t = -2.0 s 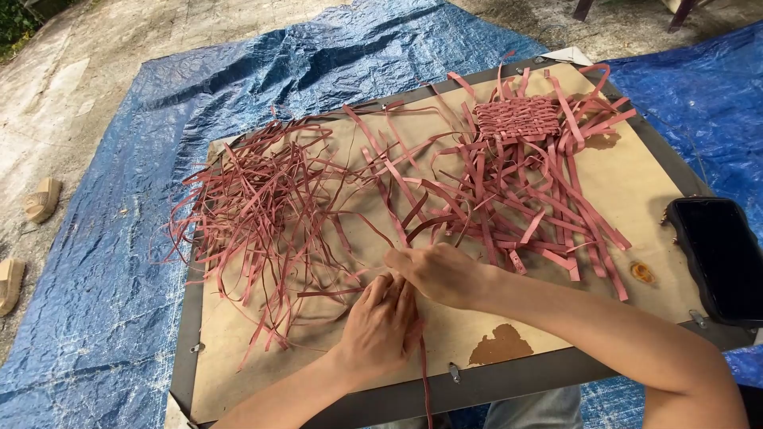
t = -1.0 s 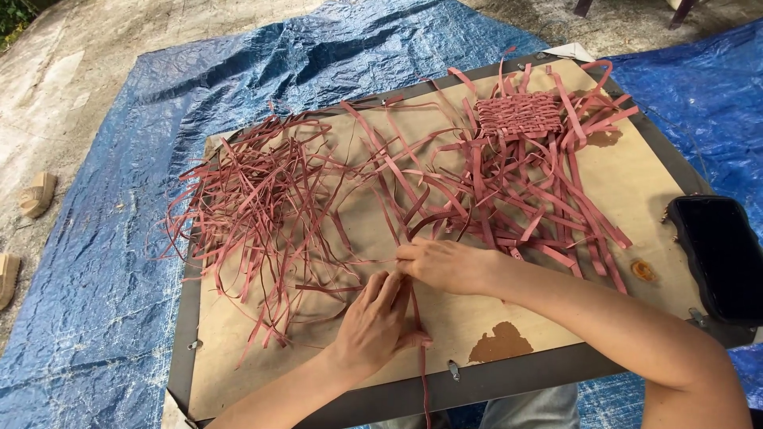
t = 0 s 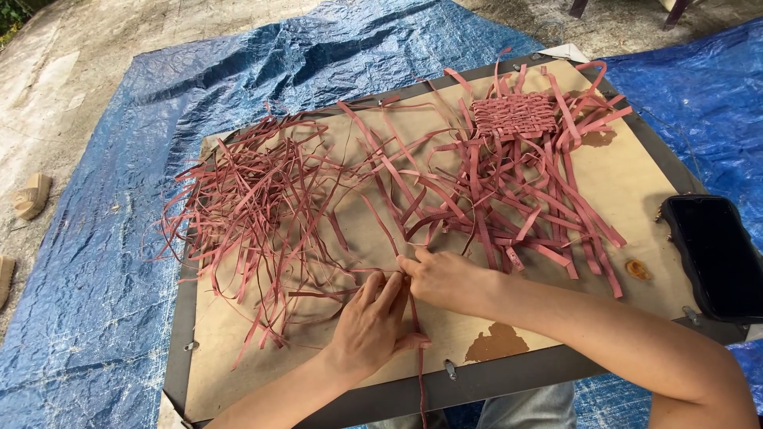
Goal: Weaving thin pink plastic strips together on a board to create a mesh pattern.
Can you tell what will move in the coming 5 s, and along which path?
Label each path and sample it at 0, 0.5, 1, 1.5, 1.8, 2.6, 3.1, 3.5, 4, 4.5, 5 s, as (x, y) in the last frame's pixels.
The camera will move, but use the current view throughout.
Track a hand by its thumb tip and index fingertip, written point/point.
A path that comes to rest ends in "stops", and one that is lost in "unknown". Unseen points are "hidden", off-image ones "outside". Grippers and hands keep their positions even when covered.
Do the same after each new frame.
thin pink plastic strip: (387, 271) (410, 277) (417, 277) (419, 277) (416, 277) (416, 277) (415, 277) (415, 277) (414, 275) (409, 276) (415, 274)
right hand: (430, 274)/(423, 272) (427, 278)/(424, 275) (444, 229)/(432, 219) (403, 241)/(399, 242) (415, 256)/(397, 261) (436, 245)/(425, 249) (427, 258)/(430, 256) (425, 255)/(425, 255) (435, 250)/(437, 253) (417, 270)/(408, 269) (449, 265)/(451, 263)

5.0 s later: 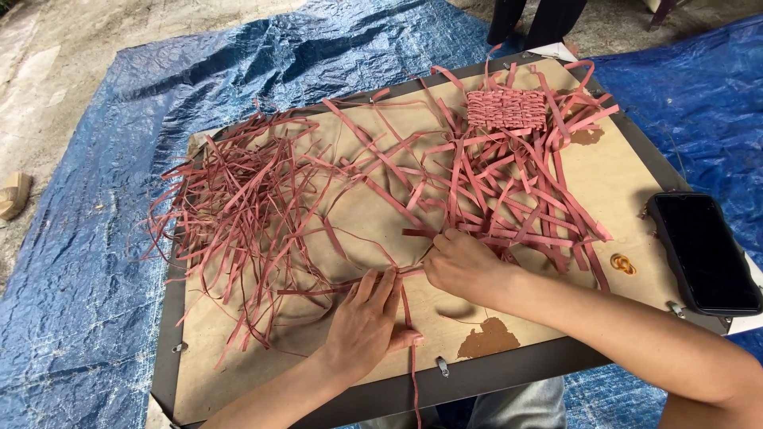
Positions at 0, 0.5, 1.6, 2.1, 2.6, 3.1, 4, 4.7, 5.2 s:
long pink plastic strip: (407, 310) (407, 309) (407, 309) (408, 311) (409, 312) (409, 312) (409, 315) (400, 317) (368, 316)
thin pink plastic strip: (410, 273) (413, 275) (410, 280) (407, 281) (411, 264) (415, 268) (423, 274) (430, 263) (424, 271)
left hand: (422, 337)/(395, 278) (422, 338)/(397, 275) (421, 342)/(397, 271) (421, 342)/(394, 274) (420, 344)/(402, 274) (422, 340)/(405, 275) (418, 329)/(410, 299) (420, 332)/(396, 278) (363, 268)/(365, 284)
right hand: (443, 264)/(446, 261) (466, 268)/(459, 266) (434, 281)/(433, 278) (432, 283)/(421, 279) (441, 230)/(428, 225) (484, 194)/(475, 187) (472, 270)/(480, 280) (489, 257)/(500, 265) (471, 270)/(484, 278)

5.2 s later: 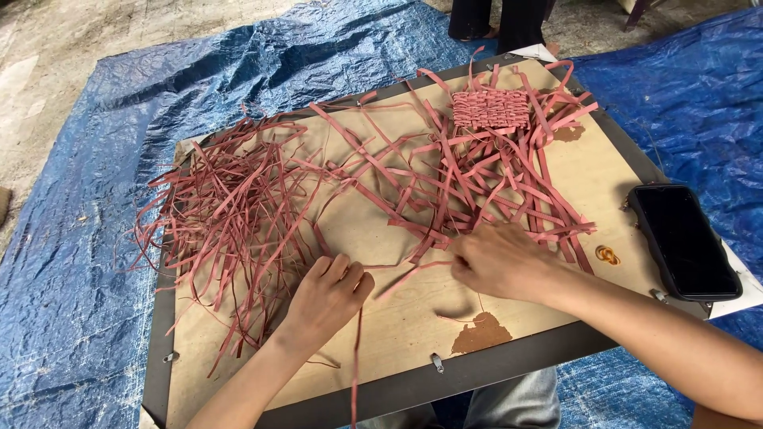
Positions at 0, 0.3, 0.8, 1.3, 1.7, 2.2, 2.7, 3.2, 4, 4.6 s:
long pink plastic strip: (360, 316) (400, 315) (388, 313) (400, 312) (399, 312) (399, 310) (403, 312) (403, 311) stops
thin pink plastic strip: (415, 269) (406, 283) (395, 282) (393, 285) hidden hidden hidden hidden (396, 286) (393, 283)
left hand: (355, 268)/(357, 284) (390, 273)/(388, 289) (381, 269)/(381, 287) (393, 305)/(392, 285) (393, 311)/(391, 289) (388, 313)/(391, 283) (385, 307)/(393, 275) (385, 304)/(394, 275) (388, 309)/(398, 289) (376, 315)/(396, 288)
right hand: (461, 267)/(474, 275) (417, 280)/(435, 289) (403, 283)/(400, 286) (414, 286)/(412, 282) (399, 268)/(402, 266) (393, 265)/(398, 261) (408, 261)/(410, 266) (389, 261)/(381, 256) (404, 287)/(403, 286) (406, 286)/(396, 282)

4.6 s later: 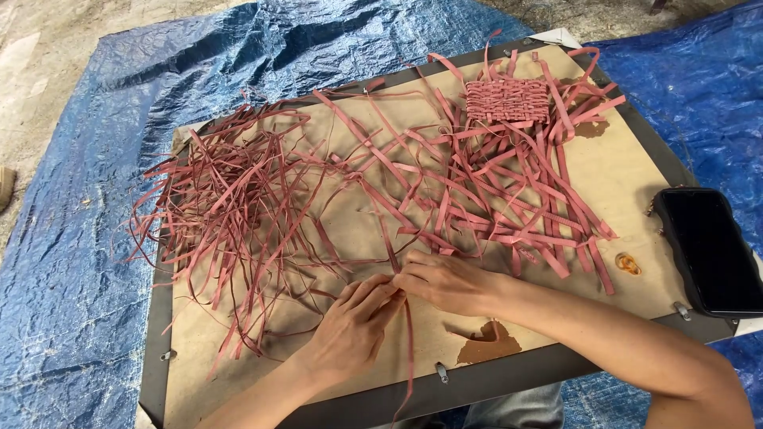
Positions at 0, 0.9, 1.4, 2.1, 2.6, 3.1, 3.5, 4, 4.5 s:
thin pink plastic strip: (398, 286) (390, 292) (385, 289) (396, 265) stops
left hand: (379, 320)/(401, 292) (365, 299)/(375, 284) (364, 268)/(358, 284) (397, 253)/(382, 242) (394, 252)/(394, 260) (388, 279)/(393, 285) (389, 306)/(393, 287) (387, 305)/(398, 288) (380, 309)/(398, 290)
right hand: (411, 290)/(401, 285) (414, 303)/(412, 300) (418, 304)/(420, 309) (427, 304)/(423, 306) (426, 303)/(419, 306) (422, 303)/(415, 304) (424, 311)/(404, 297) (430, 310)/(400, 292) (431, 313)/(400, 293)

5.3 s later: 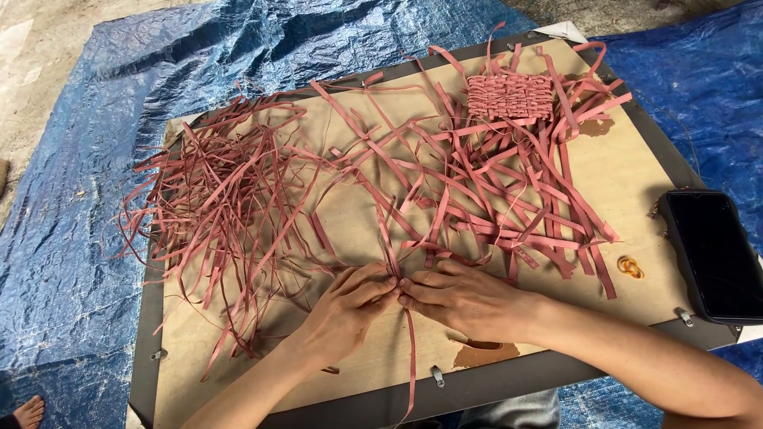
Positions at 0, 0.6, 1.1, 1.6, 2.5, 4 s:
left hand: (378, 306)/(397, 291) (388, 310)/(400, 282) (386, 312)/(401, 285) (378, 316)/(399, 289) (385, 319)/(394, 289) (397, 331)/(398, 299)
right hand: (432, 314)/(399, 294) (436, 309)/(405, 298) (437, 310)/(411, 293) (433, 309)/(412, 291) (431, 314)/(404, 295) (409, 277)/(406, 279)

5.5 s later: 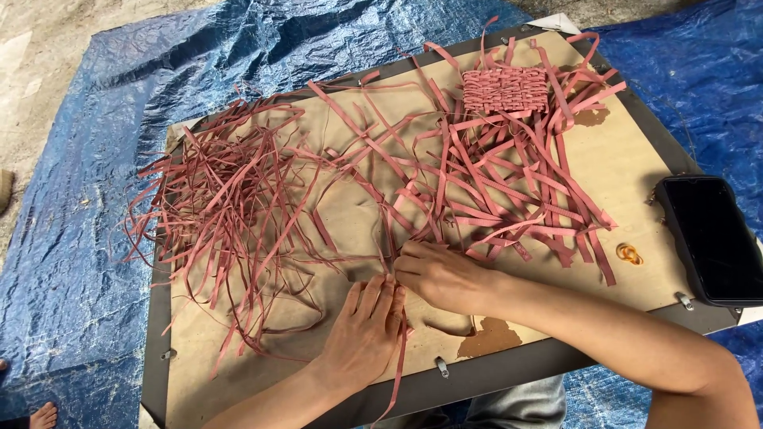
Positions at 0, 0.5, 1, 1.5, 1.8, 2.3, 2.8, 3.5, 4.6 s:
left hand: (403, 321)/(399, 285) (407, 323)/(397, 295) (386, 301)/(400, 286) (389, 266)/(383, 282) (389, 258)/(380, 277) (394, 278)/(385, 272) (396, 277)/(385, 272) (396, 271)/(393, 276) (381, 305)/(395, 280)
right hand: (410, 284)/(404, 281) (404, 315)/(403, 287) (400, 305)/(403, 289) (401, 313)/(417, 292) (402, 311)/(422, 292) (404, 314)/(428, 292) (406, 314)/(429, 293) (407, 316)/(422, 291) (411, 315)/(407, 292)

